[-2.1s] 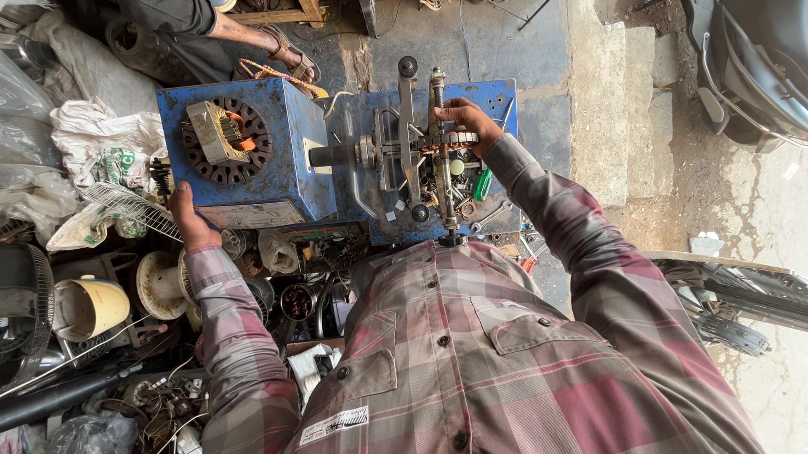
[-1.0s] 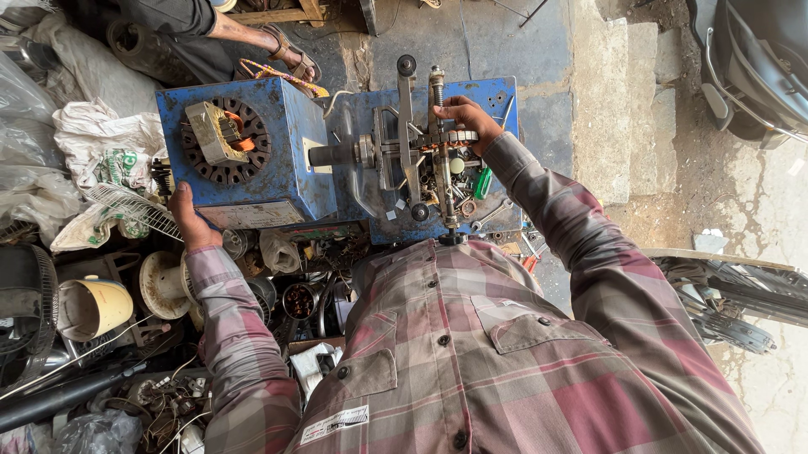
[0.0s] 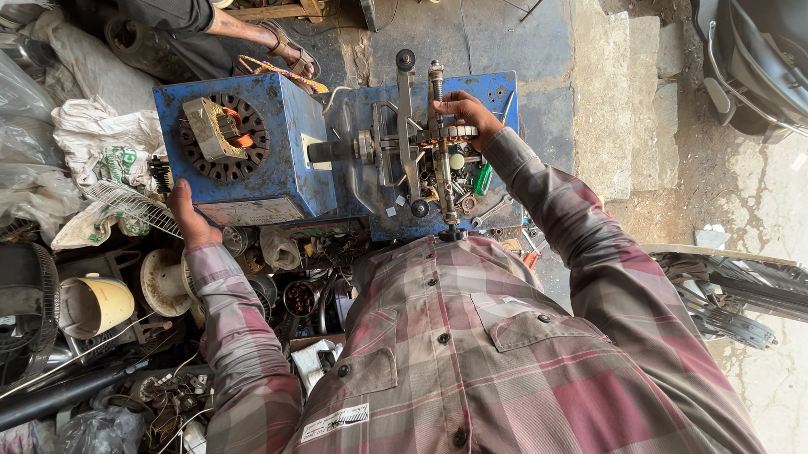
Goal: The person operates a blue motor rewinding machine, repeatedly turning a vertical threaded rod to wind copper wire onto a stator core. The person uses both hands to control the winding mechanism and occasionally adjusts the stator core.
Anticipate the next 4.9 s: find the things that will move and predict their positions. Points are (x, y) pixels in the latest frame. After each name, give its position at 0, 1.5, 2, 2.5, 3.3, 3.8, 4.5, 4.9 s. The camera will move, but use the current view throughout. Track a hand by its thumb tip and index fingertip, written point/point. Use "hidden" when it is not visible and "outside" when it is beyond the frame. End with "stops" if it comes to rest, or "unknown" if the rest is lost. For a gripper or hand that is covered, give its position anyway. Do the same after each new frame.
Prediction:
copper-wound stator core: (456, 131) (460, 132) (468, 135) (467, 142) (481, 154) (485, 151) (481, 150) (484, 132)
threaded metal rod: (443, 148) (443, 148) (443, 148) (470, 145) stops
left hand: (178, 178)/(179, 174) (441, 151)/(435, 128) (494, 172)/(493, 142) (442, 109)/(437, 115) (467, 191)/(464, 194) (467, 159)/(462, 155) (463, 93)/(454, 96) unknown
right hand: (433, 103)/(436, 100) (434, 149)/(461, 120) (446, 124)/(461, 104) (465, 155)/(480, 129) (485, 183)/(484, 169) (472, 190)/(479, 167) (514, 134)/(493, 139) (483, 130)/(488, 117)

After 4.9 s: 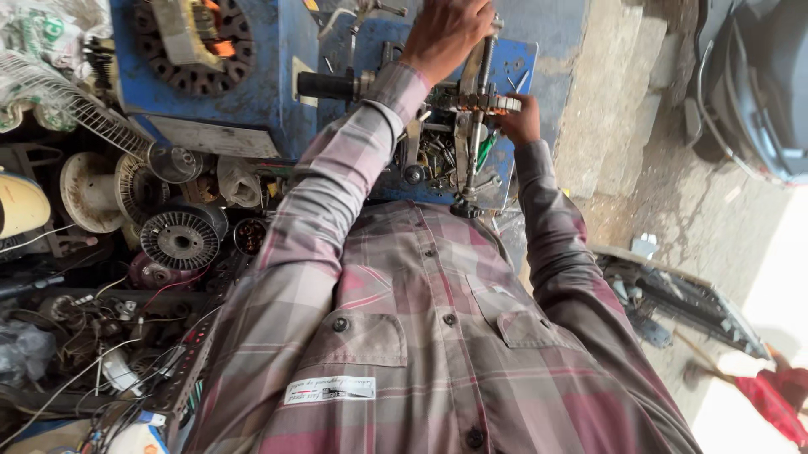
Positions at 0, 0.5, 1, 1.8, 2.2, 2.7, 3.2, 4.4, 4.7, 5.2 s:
copper-wound stator core: (485, 103) (468, 97) (465, 105) (459, 98) (454, 85) (468, 89) (467, 91) (459, 87) stops
threaded metal rod: (471, 115) (467, 116) (463, 118) (455, 109) (454, 101) (450, 114) stops
right hand: (484, 101)/(493, 87) (486, 91)/(470, 81) (469, 104)/(455, 96) (457, 94)/(444, 89) (455, 73)/(443, 67) (520, 21)/(494, 34) (491, 24)/(475, 40) (442, 51)/(443, 48) stops

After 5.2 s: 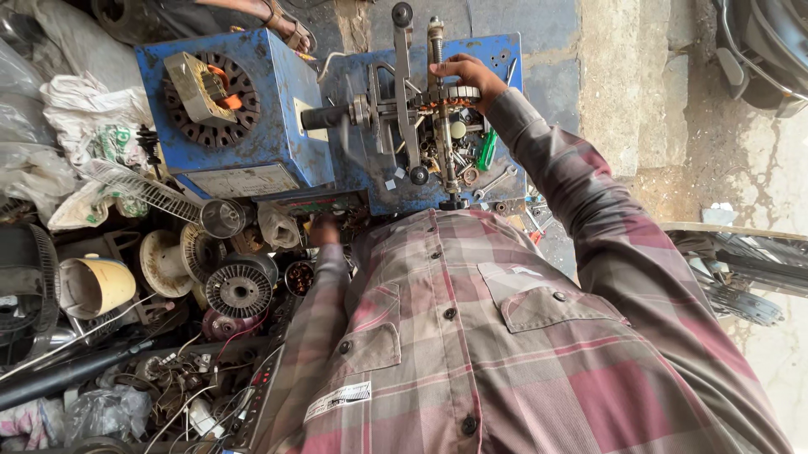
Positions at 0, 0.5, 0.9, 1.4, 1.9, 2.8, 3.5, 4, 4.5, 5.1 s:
left hand: (319, 198)/(327, 209) (158, 149)/(162, 147) (166, 146)/(176, 138) (170, 150)/(176, 145) (172, 152)/(174, 149) (172, 151)/(174, 147) (174, 152)/(178, 146) (184, 150)/(196, 157) (188, 148)/(195, 168) (179, 149)/(191, 159)

